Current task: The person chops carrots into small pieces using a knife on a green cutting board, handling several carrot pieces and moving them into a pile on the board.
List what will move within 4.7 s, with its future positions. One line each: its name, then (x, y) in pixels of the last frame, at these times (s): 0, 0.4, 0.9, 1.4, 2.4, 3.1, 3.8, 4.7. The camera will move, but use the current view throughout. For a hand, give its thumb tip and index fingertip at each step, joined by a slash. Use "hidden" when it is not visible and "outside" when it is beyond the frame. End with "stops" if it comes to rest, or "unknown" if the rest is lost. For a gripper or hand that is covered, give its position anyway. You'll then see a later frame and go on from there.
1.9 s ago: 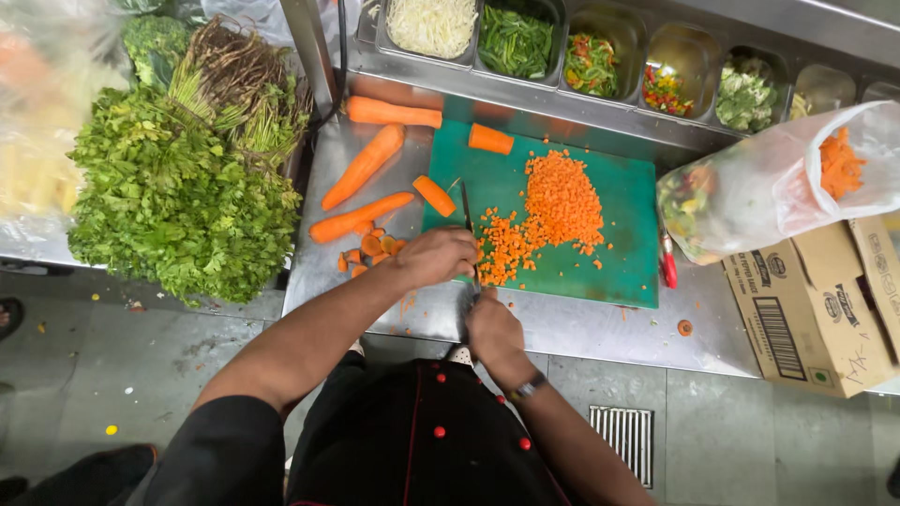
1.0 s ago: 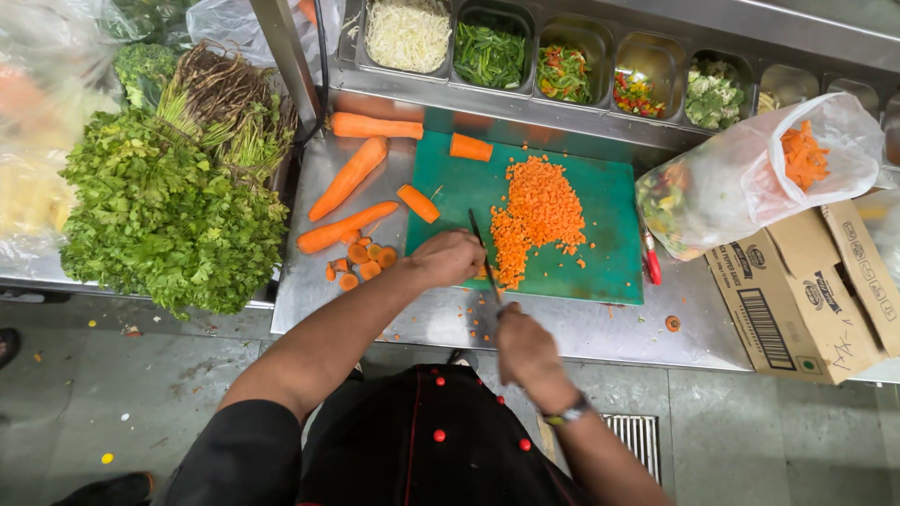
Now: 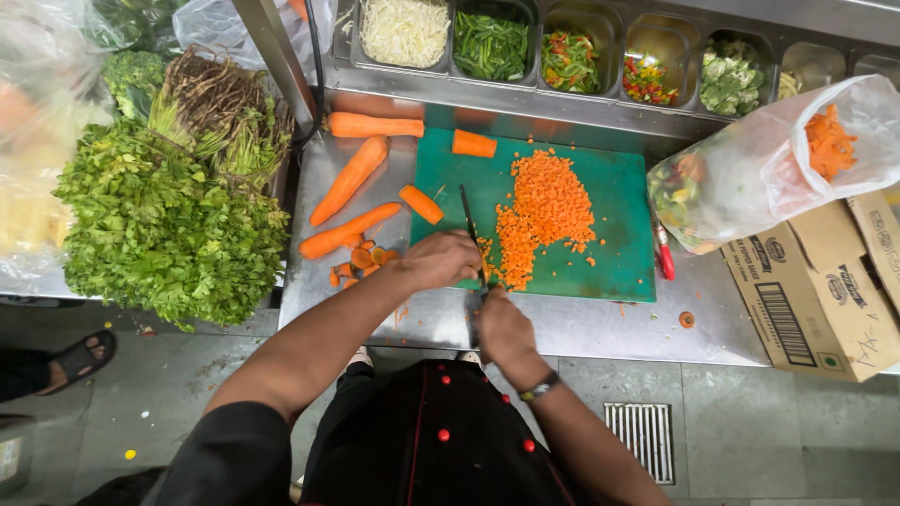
black-handled knife: (475, 249) (479, 260) (476, 253) (491, 239) (585, 229) (587, 240) (476, 263) (471, 254)
narrow carrot piece: (420, 204) (420, 204) (420, 204) (421, 184) (440, 230) (468, 266) (465, 267) (476, 261)
left hand: (472, 281)/(471, 273) (466, 280)/(467, 274) (461, 261)/(466, 258) (413, 204)/(409, 189) (417, 221)/(429, 214) (461, 259)/(464, 245) (460, 277)/(467, 259) (463, 266)/(465, 262)
right hand: (486, 341)/(496, 303) (494, 358)/(504, 319) (487, 347)/(492, 312) (497, 321)/(496, 313) (561, 306)/(562, 299) (566, 315)/(565, 307) (494, 356)/(503, 315) (482, 336)/(493, 303)

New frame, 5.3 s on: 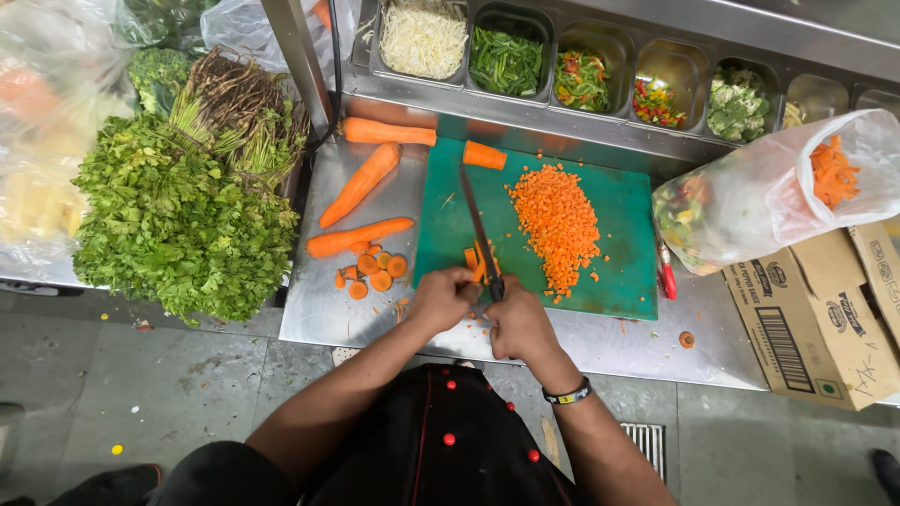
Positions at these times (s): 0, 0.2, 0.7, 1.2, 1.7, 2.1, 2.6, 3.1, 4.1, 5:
black-handled knife: (482, 239) (489, 248) (477, 272) (493, 250) (518, 262) (506, 280) (510, 280) (492, 260) (489, 262) (490, 252)
left hand: (475, 288)/(474, 278) (465, 285)/(449, 268) (464, 274)/(468, 256) (469, 271)/(457, 239) (467, 266)/(500, 259) (482, 281)/(483, 247) (476, 274)/(480, 268) (479, 277)/(488, 268) (476, 279)/(479, 276) (471, 287)/(473, 266)
right hand: (499, 328)/(488, 316) (505, 342)/(498, 328) (489, 365)/(498, 335) (505, 341)/(500, 330) (522, 350)/(514, 342) (506, 345)/(524, 327) (527, 381)/(532, 330) (501, 339)/(508, 314) (499, 357)/(506, 321) (501, 344)/(506, 309)

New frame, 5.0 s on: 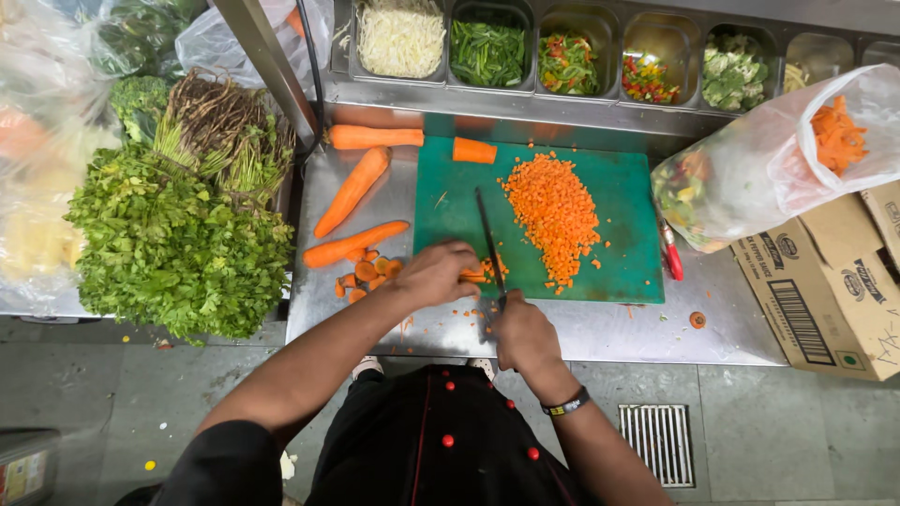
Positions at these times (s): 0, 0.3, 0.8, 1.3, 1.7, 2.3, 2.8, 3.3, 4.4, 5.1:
black-handled knife: (492, 253) (489, 274) (481, 264) (470, 259) (477, 254) (472, 272) (465, 259) (455, 258) (550, 225) (613, 275)
left hand: (473, 291)/(475, 268) (467, 283)/(466, 278) (464, 283)/(470, 274) (467, 283)/(465, 278) (465, 290)/(464, 274) (461, 284)/(462, 282) (459, 282)/(460, 280) (449, 281)/(451, 279) (535, 290)/(480, 225) (578, 259)/(559, 206)
right hand: (508, 346)/(511, 310) (511, 373)/(517, 320) (504, 354)/(509, 325) (492, 350)/(497, 310) (492, 342)/(503, 301) (498, 368)/(502, 316) (490, 355)/(496, 316) (479, 338)/(485, 309) (544, 318)/(538, 301) (569, 326)/(590, 284)

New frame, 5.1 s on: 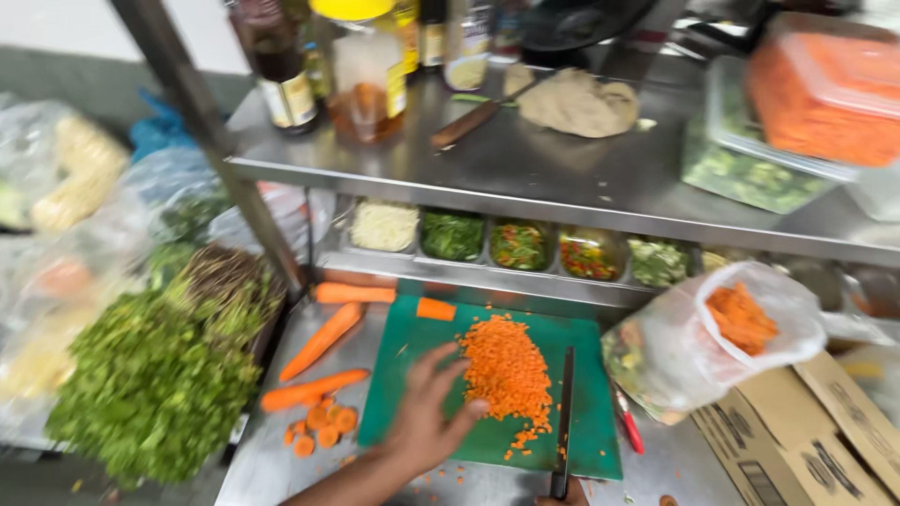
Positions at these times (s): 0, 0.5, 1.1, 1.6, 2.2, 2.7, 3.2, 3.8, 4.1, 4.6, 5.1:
black-handled knife: (565, 422) (558, 387) (558, 387) (558, 387) (558, 387) (561, 374) (541, 387) (431, 410) (437, 390) (418, 419) (414, 423)
thick carrot piece: (436, 309) (436, 309) (436, 309) (436, 309) (436, 309) (438, 307) (400, 379) (395, 384) (396, 396) (398, 394) (390, 404)
left hand: (484, 403)/(464, 357) (306, 220)/(289, 200) (111, 311)/(89, 292) (116, 330)/(95, 314) (229, 329)/(208, 318) (429, 322)/(441, 294) (414, 391)/(403, 366) (404, 393)/(398, 375) (384, 385)/(390, 370) (406, 416)/(393, 374) (399, 435)/(395, 403)
right hand: (531, 481)/(545, 432) (669, 435)/(666, 415) (468, 383)/(464, 360) (480, 393)/(478, 369) (602, 467)/(607, 434) (581, 434)/(574, 419) (552, 409)/(542, 394) (454, 505)/(452, 489) (461, 477)/(461, 447) outside/(454, 474) outside/(453, 474)

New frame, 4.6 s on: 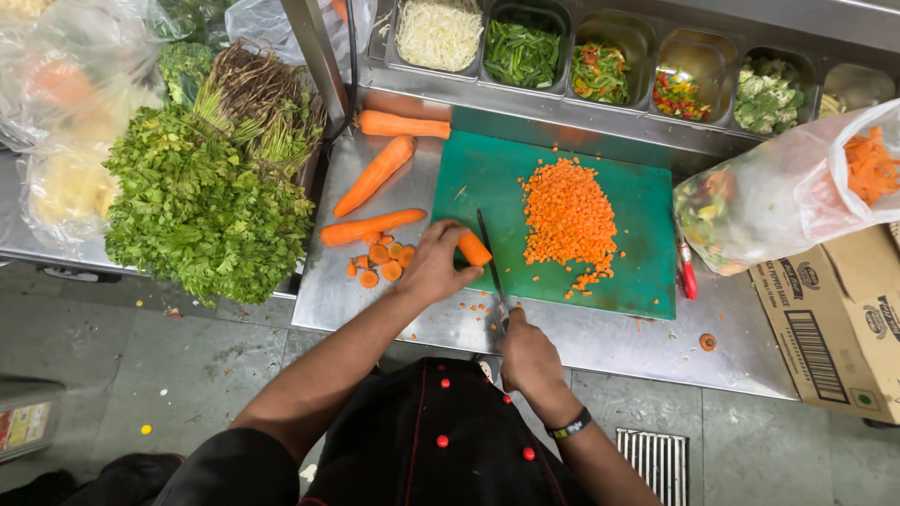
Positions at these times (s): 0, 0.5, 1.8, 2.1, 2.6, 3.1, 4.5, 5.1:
black-handled knife: (494, 274) (494, 270) (473, 239) (471, 248) (467, 246) (456, 251) (557, 268) (572, 286)
thick carrot piece: (472, 247) (472, 256) (474, 256) (472, 264) (470, 266) (468, 266) (506, 224) (499, 232)
left hand: (477, 270)/(464, 226) (474, 287)/(476, 256) (470, 264)/(473, 257) (470, 264)/(473, 258) (469, 265)/(473, 258) (466, 265)/(467, 262) (505, 244)/(507, 216) (503, 245)/(501, 218)
right hand: (511, 374)/(518, 328) (509, 354)/(517, 327) (504, 320)/(510, 303) (501, 329)/(512, 307) (500, 337)/(505, 314) (496, 333)/(505, 308) (538, 359)/(531, 343) (543, 375)/(534, 362)

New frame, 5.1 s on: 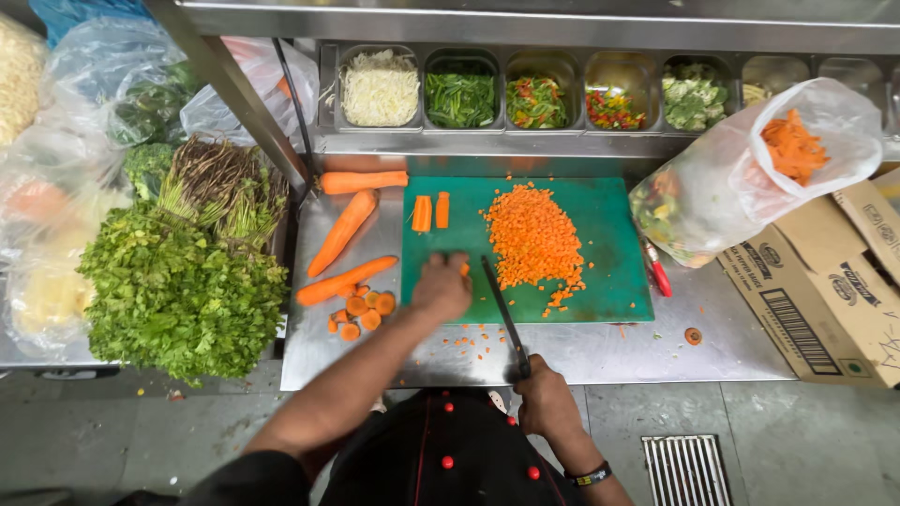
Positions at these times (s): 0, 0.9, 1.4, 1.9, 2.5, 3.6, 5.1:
black-handled knife: (505, 316) (488, 312) (489, 313) (498, 310) (487, 312) stops
thick carrot piece: (463, 268) (469, 296) (471, 289) (466, 291) (468, 293) (468, 296) (469, 302)
left hand: (468, 280)/(463, 255) (473, 333)/(464, 259) (476, 317)/(468, 252) (467, 314)/(453, 258) (473, 321)/(454, 271) (478, 322)/(463, 277) (462, 308)/(470, 298)
right hand: (528, 404)/(517, 392) (507, 408)/(501, 396) (508, 405)/(503, 395) (510, 405)/(504, 392) (516, 415)/(510, 390) (517, 413)/(510, 400) (514, 381)/(516, 363)

